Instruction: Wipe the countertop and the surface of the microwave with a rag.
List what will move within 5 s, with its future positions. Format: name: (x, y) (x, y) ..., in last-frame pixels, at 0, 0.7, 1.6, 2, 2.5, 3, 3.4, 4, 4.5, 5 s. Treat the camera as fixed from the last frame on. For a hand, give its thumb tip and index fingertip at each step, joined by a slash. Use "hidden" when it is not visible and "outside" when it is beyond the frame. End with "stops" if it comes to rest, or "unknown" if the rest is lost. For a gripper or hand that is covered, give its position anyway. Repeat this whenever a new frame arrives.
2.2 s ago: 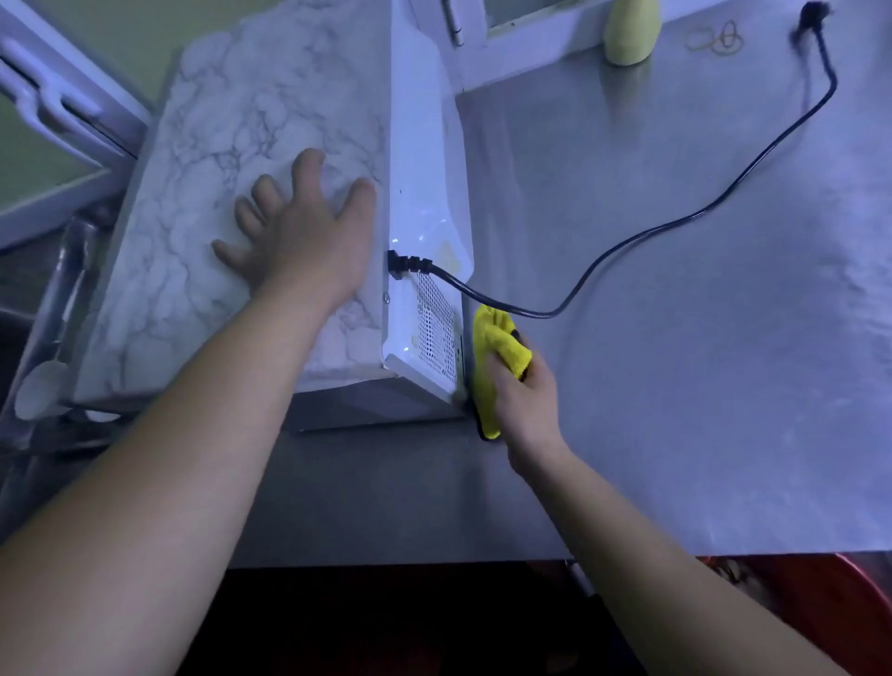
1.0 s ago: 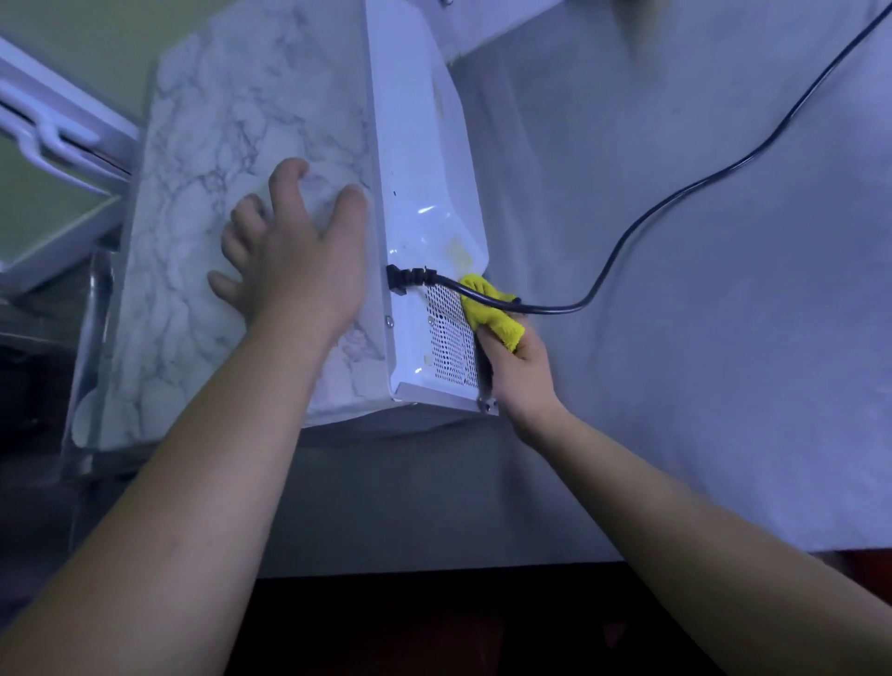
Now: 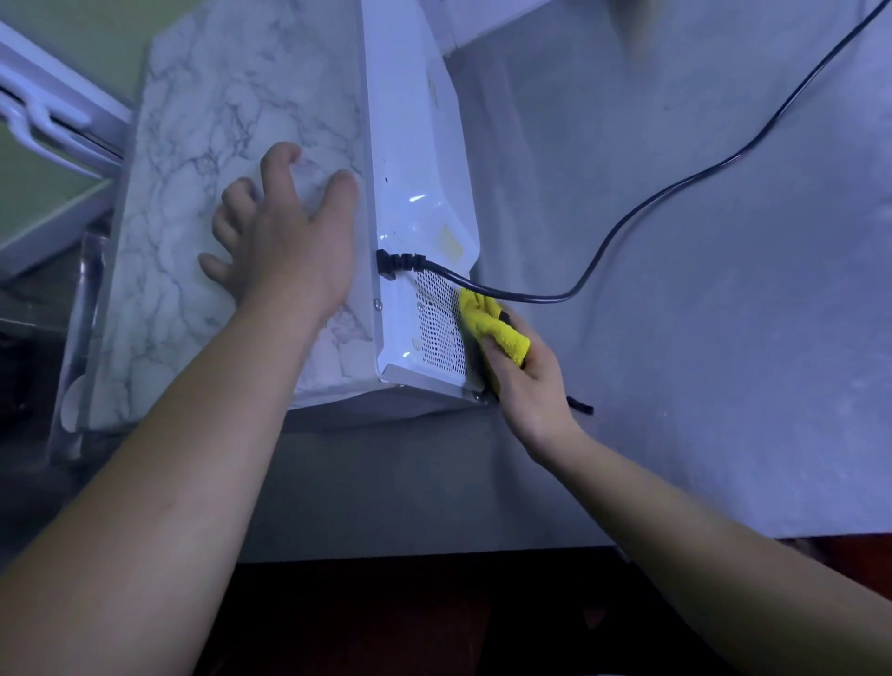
yellow and black rag: (491, 328) (441, 339) (453, 293) (485, 331) (430, 352) (548, 399) (740, 344) (728, 368) stops
microwave with marble-patterned top: (276, 216) (276, 216) (276, 216) (276, 216) (276, 216) (276, 216) (276, 216) (276, 216) (290, 255) (308, 253)
left hand: (334, 178)/(301, 157) (334, 177)/(303, 158) (333, 177)/(302, 154) (333, 174)/(304, 152) (333, 177)/(303, 154) (336, 177)/(303, 159) (337, 177)/(300, 162) (231, 379)/(116, 397) (163, 346)/(204, 374) (151, 349)/(203, 337)
right hand: (482, 333)/(474, 303) (433, 386)/(435, 325) (467, 311)/(444, 285) (495, 350)/(483, 310) (445, 401)/(438, 332) (553, 389)/(539, 367) (676, 429)/(653, 370) (378, 115)/(369, 95) outside outside

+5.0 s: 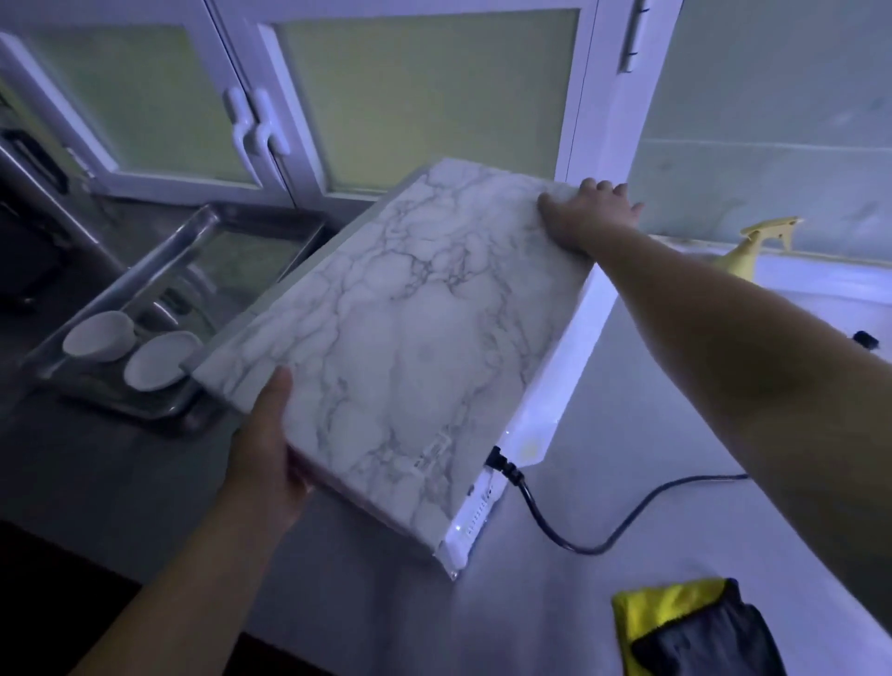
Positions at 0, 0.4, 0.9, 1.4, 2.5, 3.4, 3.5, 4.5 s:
yellow and black rag: (697, 634) (697, 634) (697, 634) (697, 634) (692, 649) (601, 647) (563, 637) (549, 645)
microwave with marble-patterned top: (418, 348) (452, 379) (465, 404) (472, 382) (469, 294) stops
left hand: (297, 368)/(318, 372) (261, 359)/(308, 364) (238, 535)/(246, 487) (239, 459)/(241, 423) (440, 346)/(447, 315) (551, 644)/(592, 534) (523, 651)/(582, 593) (463, 611)/(523, 595)
right hand: (549, 196)/(590, 191) (626, 290)/(681, 270) (690, 392)/(714, 354) (602, 388)/(606, 347) (709, 620)/(738, 613) outside/(608, 638) outside/(580, 627) (542, 646)/(517, 599)

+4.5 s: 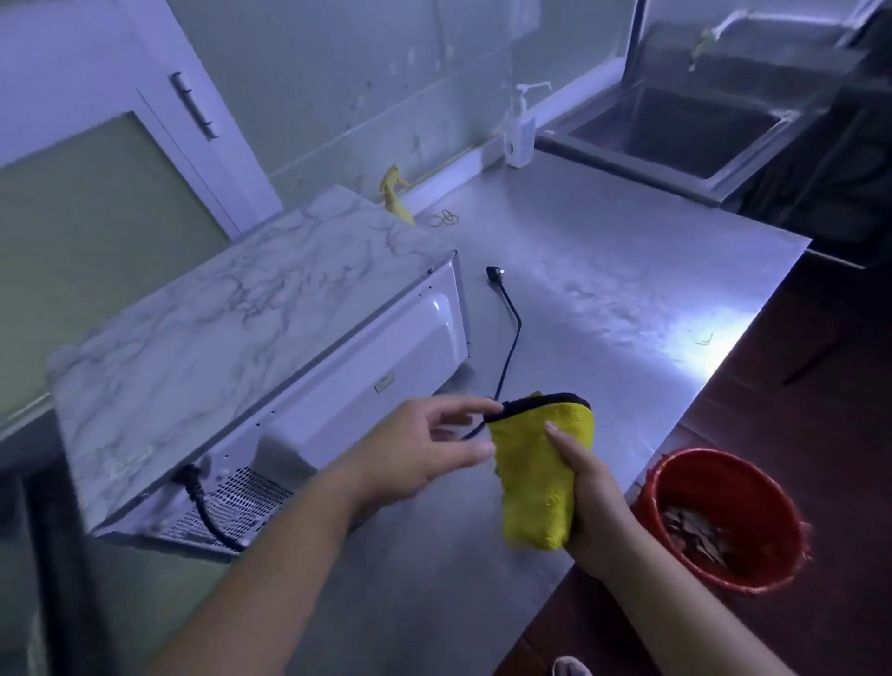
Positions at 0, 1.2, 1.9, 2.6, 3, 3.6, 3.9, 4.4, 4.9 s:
yellow and black rag: (539, 467) (459, 312) (445, 439) (419, 292) (462, 325) (477, 273) (425, 281) (420, 323) (404, 425)
left hand: (496, 450)/(505, 407) (349, 266)/(336, 244) stops
right hand: (534, 427)/(505, 446) (451, 308)/(470, 284) (463, 391)/(443, 403) (416, 311)/(424, 281) (455, 330)/(454, 316) (467, 279)/(457, 276) (407, 301)/(413, 293) (389, 334)/(421, 305) (441, 378)/(425, 390)

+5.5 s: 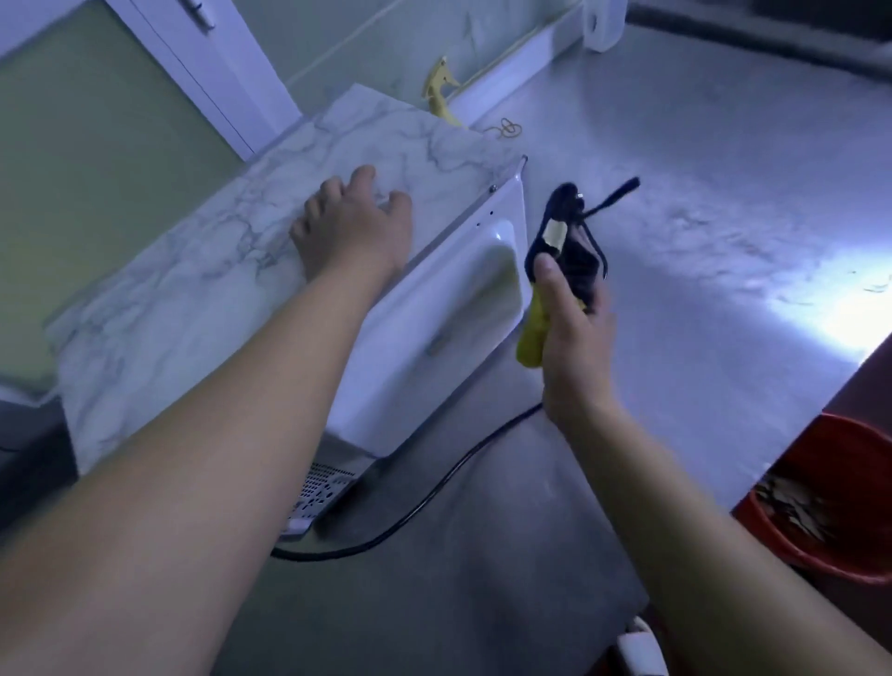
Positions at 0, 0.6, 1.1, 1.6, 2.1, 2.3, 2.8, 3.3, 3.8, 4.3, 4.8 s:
yellow and black rag: (560, 265) (442, 313) (428, 449) (468, 262) (497, 284) (515, 301) (483, 474) (552, 226) (369, 401) (401, 432) (368, 449)
left hand: (387, 193)/(367, 173) (391, 196)/(372, 179) (391, 193)/(378, 184) (389, 195)/(375, 175) (390, 194)/(375, 175) (389, 192)/(374, 174) (391, 194)/(376, 187) (253, 305)/(242, 273) (238, 318)/(224, 283) stops
right hand: (537, 258)/(547, 239) (412, 341)/(443, 302) (452, 416)/(432, 408) (429, 276)/(471, 226) (472, 288)/(513, 263) (505, 294)/(523, 289) (508, 426)/(483, 430) (540, 207)/(561, 172) (332, 432)/(338, 385) (408, 408)/(436, 405) (381, 408)/(344, 413)

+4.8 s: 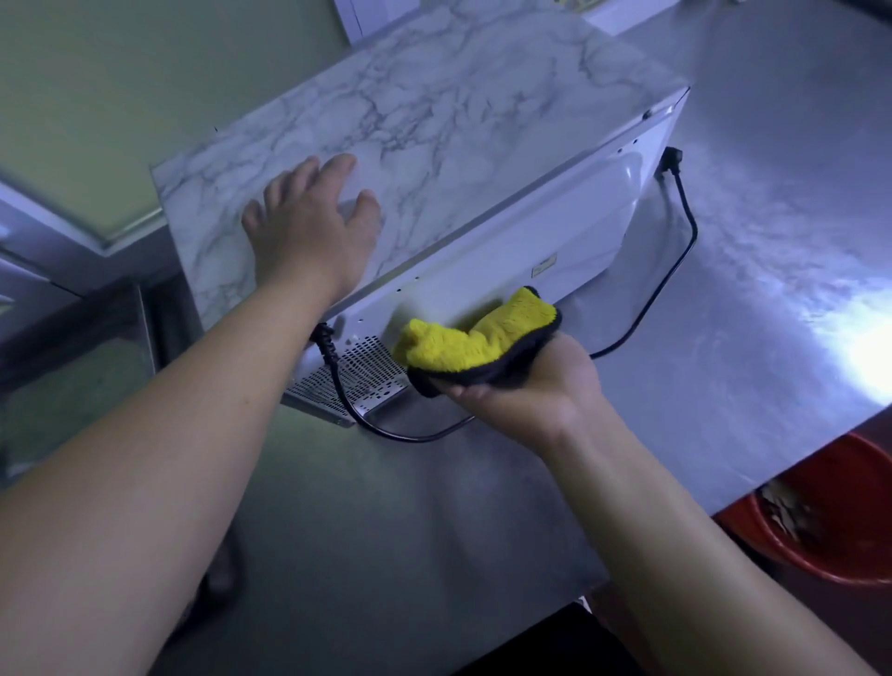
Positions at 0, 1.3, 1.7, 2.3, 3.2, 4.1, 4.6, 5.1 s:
yellow and black rag: (479, 344) (521, 318) (516, 382) (608, 173) (461, 418) (401, 315) (409, 397) (431, 467)
right hand: (494, 310)/(469, 304) (533, 284)/(532, 305) (543, 326)/(494, 337) (566, 180)/(623, 160) (472, 452)/(447, 406) (367, 358)/(374, 313) (391, 401)/(406, 391) (425, 468)/(448, 434)

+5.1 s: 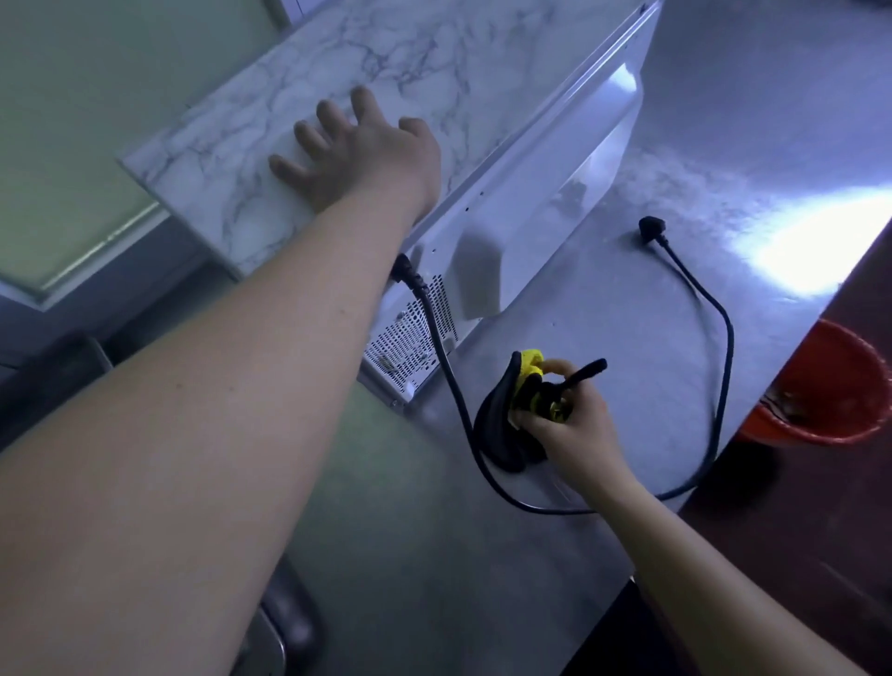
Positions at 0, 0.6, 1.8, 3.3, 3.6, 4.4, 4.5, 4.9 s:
yellow and black rag: (519, 410) (474, 254) (419, 342) (442, 448) (564, 451) (821, 213) (808, 190) (867, 184)
left hand: (389, 122)/(350, 99) (390, 123)/(355, 98) (391, 124)/(359, 104) (388, 123)/(353, 105) (393, 123)/(348, 104) (402, 129)/(368, 112) (399, 132)/(364, 115) (396, 144)/(344, 131)
right hand: (511, 414)/(527, 369) (429, 329)/(442, 268) (384, 391)/(381, 382) (425, 468)/(409, 421) (561, 431)/(557, 410) (771, 237)/(765, 200) (758, 227)/(746, 196) (733, 34)/(716, 5)

